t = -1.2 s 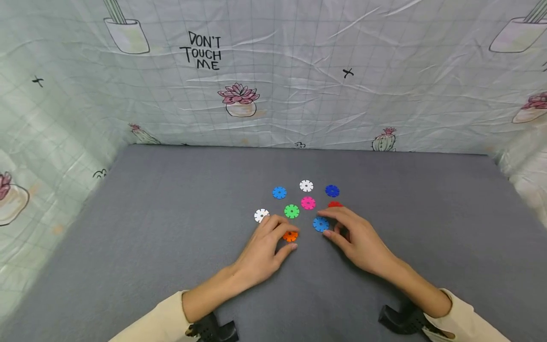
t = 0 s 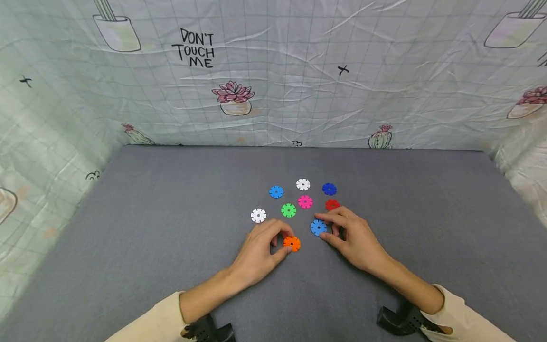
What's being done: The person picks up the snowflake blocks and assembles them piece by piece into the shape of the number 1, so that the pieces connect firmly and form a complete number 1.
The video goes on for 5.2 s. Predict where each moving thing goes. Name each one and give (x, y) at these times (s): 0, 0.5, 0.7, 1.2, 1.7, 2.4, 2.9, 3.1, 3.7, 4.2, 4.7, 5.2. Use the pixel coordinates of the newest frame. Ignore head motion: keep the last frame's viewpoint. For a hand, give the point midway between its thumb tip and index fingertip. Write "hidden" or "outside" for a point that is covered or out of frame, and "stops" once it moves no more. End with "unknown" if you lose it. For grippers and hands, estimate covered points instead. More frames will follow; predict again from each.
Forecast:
light blue snowflake block: (319, 227) (318, 231) (314, 232) (309, 241) (309, 241) (309, 241) (308, 246) (308, 246) (309, 251) (307, 252) (302, 253) (300, 250)
left hand: (291, 244) (289, 238) (290, 237) (290, 239) (292, 239) (292, 240) (292, 244) (292, 245) (291, 254) (293, 256) stops
right hand: (317, 227) (314, 230) (311, 232) (306, 240) (308, 238) (308, 239) (306, 243) (307, 243) (307, 248) stops

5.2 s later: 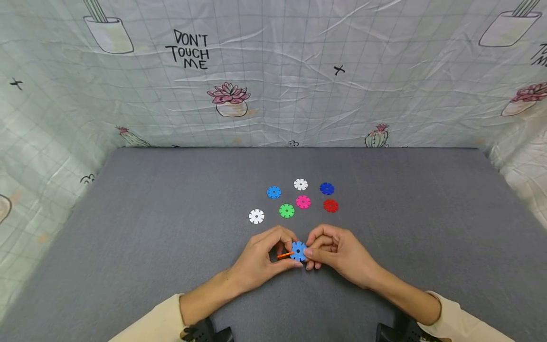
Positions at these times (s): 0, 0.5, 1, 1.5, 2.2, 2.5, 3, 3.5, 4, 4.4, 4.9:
orange snowflake block: (285, 255) (286, 254) (286, 253) (288, 254) (292, 267) (289, 259) (286, 252) (284, 248) stops
light blue snowflake block: (298, 251) (299, 250) (299, 251) (301, 255) (305, 269) (302, 259) (299, 251) (297, 247) stops
red snowflake block: (331, 205) (331, 205) (331, 205) (331, 205) (330, 206) (331, 206) (330, 206) (320, 225) (311, 237) stops
left hand: (293, 260) (294, 259) (296, 259) (297, 264) (301, 277) (298, 268) (297, 259) (294, 254) (293, 251) stops
right hand: (306, 251) (304, 247) (306, 243) (328, 213) (331, 206) (330, 206) (328, 205) (320, 226) (312, 238) stops

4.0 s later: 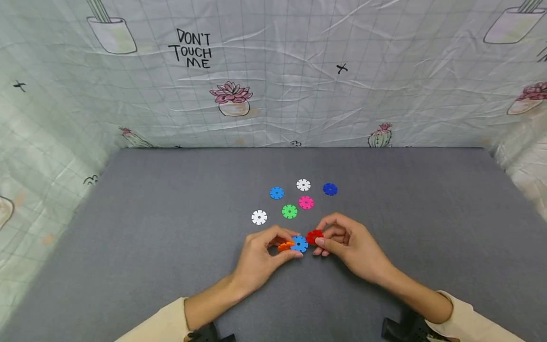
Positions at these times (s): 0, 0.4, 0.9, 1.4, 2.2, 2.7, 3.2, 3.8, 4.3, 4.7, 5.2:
red snowflake block: (315, 237) (314, 237) (312, 241) (311, 244) (312, 246) (311, 239) (306, 244) stops
right hand: (316, 238) (315, 239) (313, 241) (312, 244) (308, 249) (315, 241) (312, 245) (321, 229) (333, 192) stops

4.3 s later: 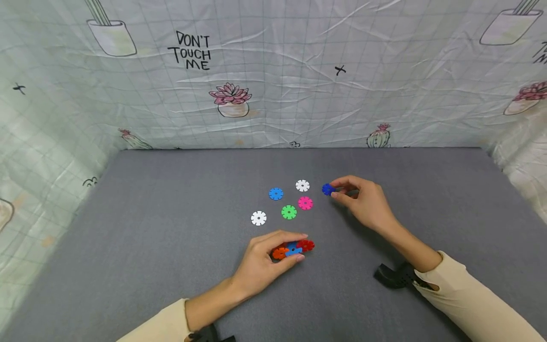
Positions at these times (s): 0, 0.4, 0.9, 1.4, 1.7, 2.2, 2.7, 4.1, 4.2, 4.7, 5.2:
dark blue snowflake block: (329, 190) (329, 189) (332, 190) (330, 198) (328, 213) (318, 237) (317, 241) (315, 240) (314, 239) (313, 240) (309, 246)
right hand: (332, 192) (328, 188) (328, 189) (326, 198) (324, 214) (315, 237) (315, 239) (312, 240) (312, 237) (315, 233) (313, 237)

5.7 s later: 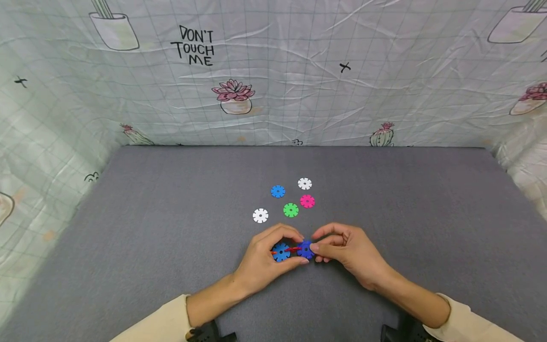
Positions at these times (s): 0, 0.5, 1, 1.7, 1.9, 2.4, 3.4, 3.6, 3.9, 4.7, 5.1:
right hand: (311, 243) (310, 246) (310, 246) (311, 245) (311, 242) (321, 222) (309, 199) (309, 199) (308, 199) (308, 200) (315, 206)

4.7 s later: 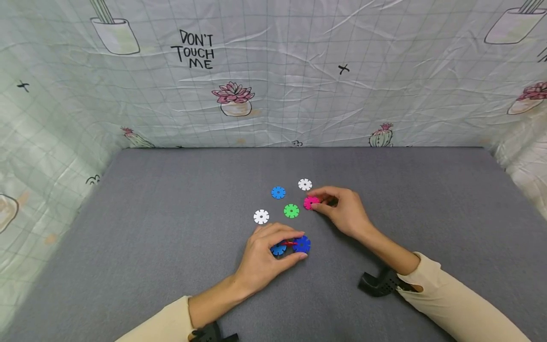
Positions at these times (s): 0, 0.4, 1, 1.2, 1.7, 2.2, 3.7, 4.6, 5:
pink snowflake block: (311, 203) (316, 208) (318, 231) (317, 233) (313, 238) (312, 240) (307, 243) stops
right hand: (308, 201) (315, 207) (318, 232) (317, 236) (315, 238) (312, 244) (312, 243) (311, 247) (313, 248)

